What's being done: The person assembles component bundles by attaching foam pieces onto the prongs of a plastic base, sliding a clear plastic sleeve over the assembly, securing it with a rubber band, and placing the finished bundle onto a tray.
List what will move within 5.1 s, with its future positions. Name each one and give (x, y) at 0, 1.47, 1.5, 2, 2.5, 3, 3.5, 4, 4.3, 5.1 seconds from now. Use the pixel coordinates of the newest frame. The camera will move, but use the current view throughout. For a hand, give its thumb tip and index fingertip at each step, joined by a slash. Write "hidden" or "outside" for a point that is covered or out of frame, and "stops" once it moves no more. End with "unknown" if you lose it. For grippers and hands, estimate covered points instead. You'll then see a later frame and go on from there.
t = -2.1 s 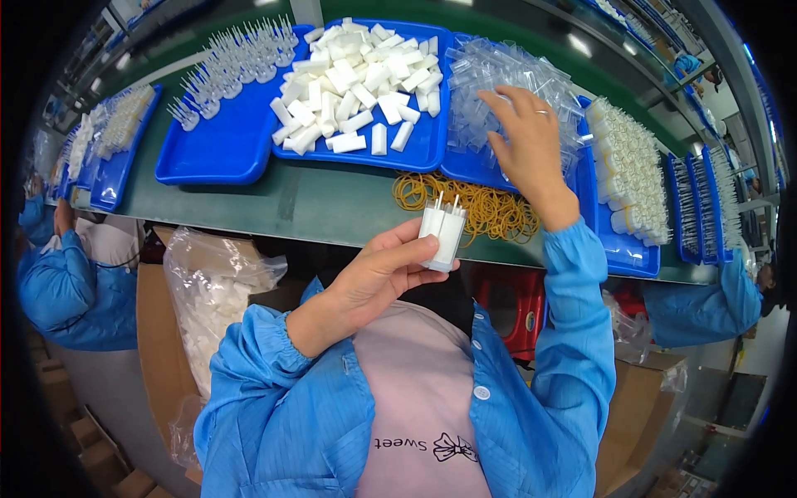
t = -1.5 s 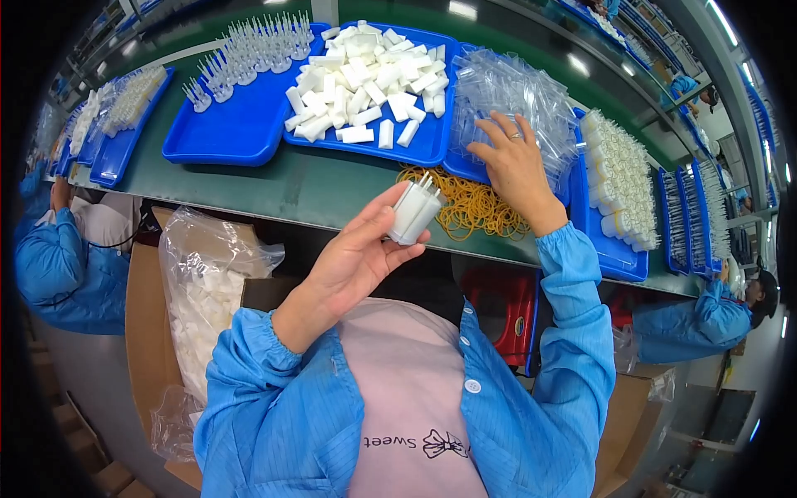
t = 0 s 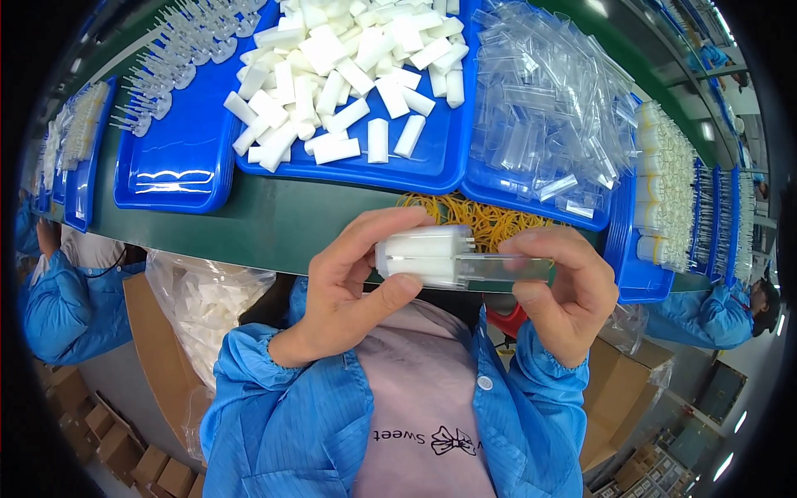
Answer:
pronged base filled with white foam: (421, 256) (442, 277) (443, 278) (447, 294) (455, 289) (458, 277) (453, 272) (444, 267) (442, 274) (441, 273)
clear plastic sleeve: (504, 268) (502, 294) (502, 296) (506, 311) (501, 304) (511, 283) (512, 277) (500, 275) (486, 267) (442, 266)
left hand: (417, 283)/(421, 218) (431, 302)/(446, 259) (433, 302)/(447, 261) (435, 321)/(457, 293) (443, 312)/(468, 279) (450, 294)/(470, 260) (441, 289)/(459, 255) (430, 281)/(446, 245) (437, 239)/(460, 214) (425, 221)/(472, 236)
right hand: (505, 284)/(521, 249) (501, 318)/(520, 297) (501, 319)/(520, 299) (504, 328)/(524, 310) (504, 322)/(522, 306) (513, 299)/(524, 275) (512, 293)/(521, 265) (503, 287)/(508, 265) (507, 276)/(500, 228) (426, 307)/(461, 192)

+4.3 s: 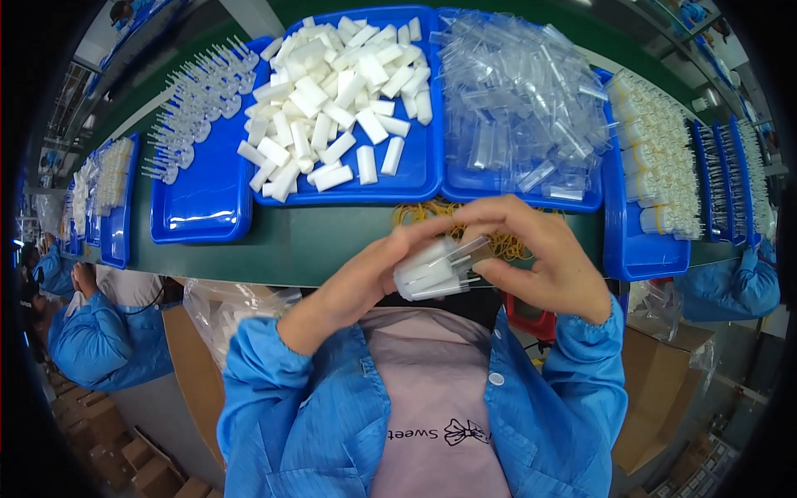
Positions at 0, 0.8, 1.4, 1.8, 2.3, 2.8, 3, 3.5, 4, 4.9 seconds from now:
pronged base filled with white foam: (431, 271) (427, 269) (417, 292) (292, 231) (399, 250) (405, 244) (423, 271) (367, 252) (354, 374) (652, 231)
clear plastic sleeve: (461, 256) (425, 263) (415, 289) (289, 229) (398, 249) (405, 243) (424, 270) (374, 252) (369, 377) (652, 231)
yellow rubber band: hidden hidden hidden hidden (418, 216) (425, 216) (457, 238) (421, 260) (436, 367) (651, 229)
left hand: (416, 239)/(445, 218) (404, 225)/(457, 235) (433, 281)/(447, 273) (324, 227)/(308, 201) (435, 271)/(412, 191) (445, 268)/(431, 213) (448, 281)/(438, 248) (422, 290)/(393, 238) (350, 432)/(391, 377) (353, 233)/(340, 153)
right hand: (485, 263)/(465, 219) (419, 303)/(419, 192) (419, 316)/(412, 260) (425, 217)/(437, 220) (437, 218)/(440, 216) (448, 212)/(457, 210) (467, 229)/(463, 239) (453, 289)/(470, 271) (511, 357)/(463, 331) (642, 243)/(669, 226)

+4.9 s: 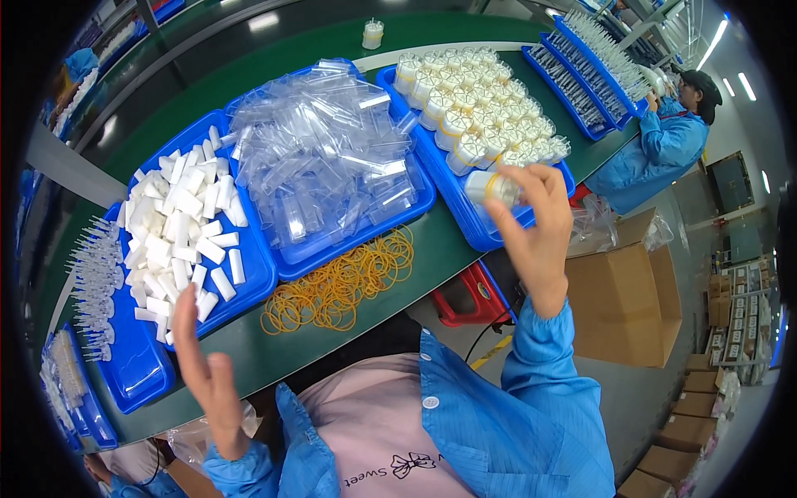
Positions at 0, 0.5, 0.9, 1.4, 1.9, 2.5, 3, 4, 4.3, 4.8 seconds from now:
pronged plastic base: hidden hidden hidden hidden hidden (97, 305) (119, 357) (147, 402) (143, 404) (136, 349)
left hand: (215, 353)/(187, 292) (160, 359)/(142, 323) (139, 363)/(133, 343) (143, 389)/(145, 377) (114, 310)/(112, 305) (103, 312)/(100, 301) (128, 366)/(117, 355) (158, 404)/(142, 410) (152, 407)/(138, 412) (145, 357)/(131, 357)
right hand: (489, 206)/(508, 172) (482, 175)/(503, 149) (429, 73)/(406, 55) (425, 103)/(401, 75) (438, 255)/(408, 215) (420, 261)/(381, 224) unknown

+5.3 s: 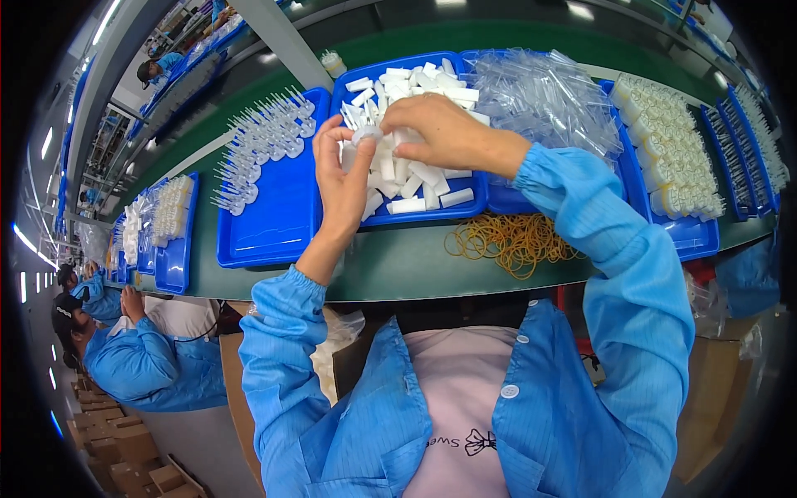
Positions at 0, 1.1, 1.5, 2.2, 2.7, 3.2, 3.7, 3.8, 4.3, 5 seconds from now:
pronged plastic base: (365, 132) (464, 311) (462, 297) (379, 248) (442, 275) (445, 279) (447, 278) (447, 278) (439, 267) (440, 271)
white foam piece: hidden (515, 273) (486, 292) (395, 227) (458, 257) (465, 258) (465, 260) (466, 261) (470, 254) (465, 258)
white foam piece: (457, 197) (457, 197) (457, 197) (461, 200) (486, 194) (491, 200) (482, 217) (486, 223) (466, 247) (468, 247)
left hand: (373, 141)/(358, 139) (456, 318)/(465, 299) (460, 306)/(461, 259) (364, 254)/(373, 236) (419, 295)/(438, 273) (431, 286)/(444, 269) (430, 292)/(446, 272) (429, 293)/(447, 274) (434, 275)/(430, 232) (432, 282)/(430, 254)
right hand: (399, 149)/(388, 131) (534, 250)/(522, 255) (500, 280)/(500, 275) (468, 208)/(453, 193) (484, 186)/(481, 171) (499, 175)/(476, 176) (495, 191)/(480, 185) (499, 196)/(485, 188) (482, 240)/(472, 224) (475, 253)/(463, 231)

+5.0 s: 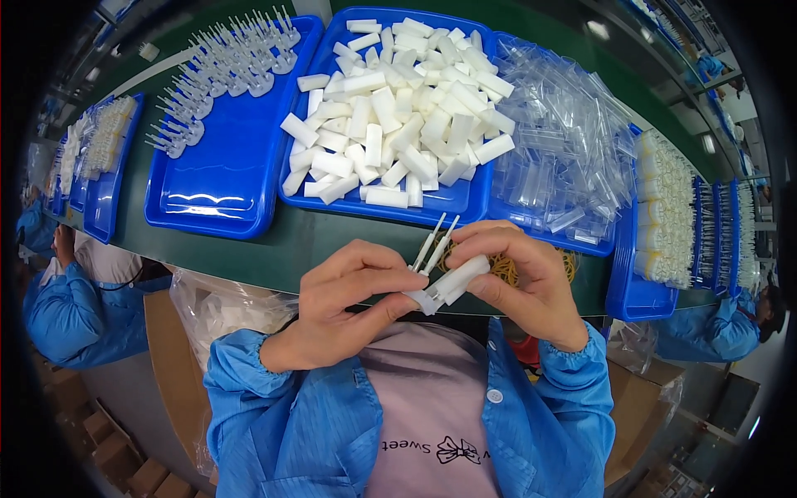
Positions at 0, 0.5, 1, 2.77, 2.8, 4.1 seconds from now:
pronged plastic base: (423, 296) (424, 283) (400, 269) (415, 302) (416, 302) (423, 281)
white foam piece: (456, 289) (454, 265) (428, 248) (453, 291) (453, 291) hidden
white foam piece: (462, 275) (444, 258) (420, 245) hidden hidden hidden
white foam piece: hidden hidden (461, 179) (439, 276) (439, 275) (423, 242)
left hand: (409, 303)/(418, 276) (412, 291)/(419, 269) (385, 274)/(393, 258) (409, 309)/(407, 266) (411, 309)/(405, 260) (395, 298)/(425, 283)
right hand: (468, 283)/(462, 257) (473, 259)/(467, 229) (467, 183)/(477, 168) (465, 273)/(461, 248) (464, 276)/(463, 250) (489, 178)/(468, 154)

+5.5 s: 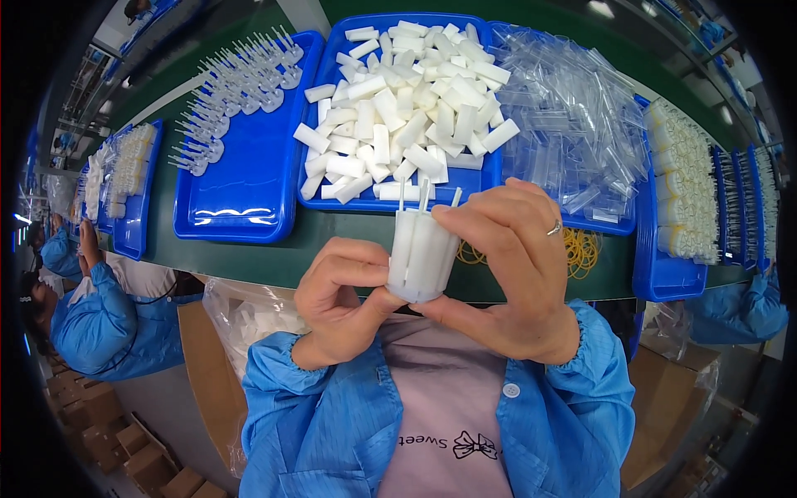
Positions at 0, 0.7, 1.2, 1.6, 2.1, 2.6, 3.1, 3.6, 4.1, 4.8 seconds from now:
pronged plastic base: (415, 288) (355, 244) (423, 270) (424, 278) (422, 293) (425, 269) (398, 274) (442, 277) (455, 279) (440, 273)
white foam piece: (427, 253) (367, 213) hidden hidden hidden hidden hidden hidden hidden hidden
white foam piece: hidden (456, 115) (445, 152) (452, 199) (438, 269) (438, 251) hidden hidden hidden hidden
clear plastic sleeve: hidden hidden hidden hidden hidden hidden hidden (563, 155) (516, 251) (518, 242)
left hand: (406, 290)/(385, 272) (341, 250)/(330, 232) (402, 286)/(426, 264) (406, 297)/(431, 276) (409, 313)/(415, 303) (438, 286)/(405, 205) (394, 281)/(378, 221) (437, 294)/(426, 227) (457, 300)/(449, 237) (453, 295)/(434, 253)
right hand: (429, 306)/(446, 217) (454, 130)/(459, 103) (428, 150)/(417, 143) (453, 165)/(430, 165) (429, 252)/(437, 238) (433, 267)/(433, 241) (550, 184)/(533, 167) (558, 168)/(556, 137) (538, 261)/(527, 214) (528, 245)/(534, 222)

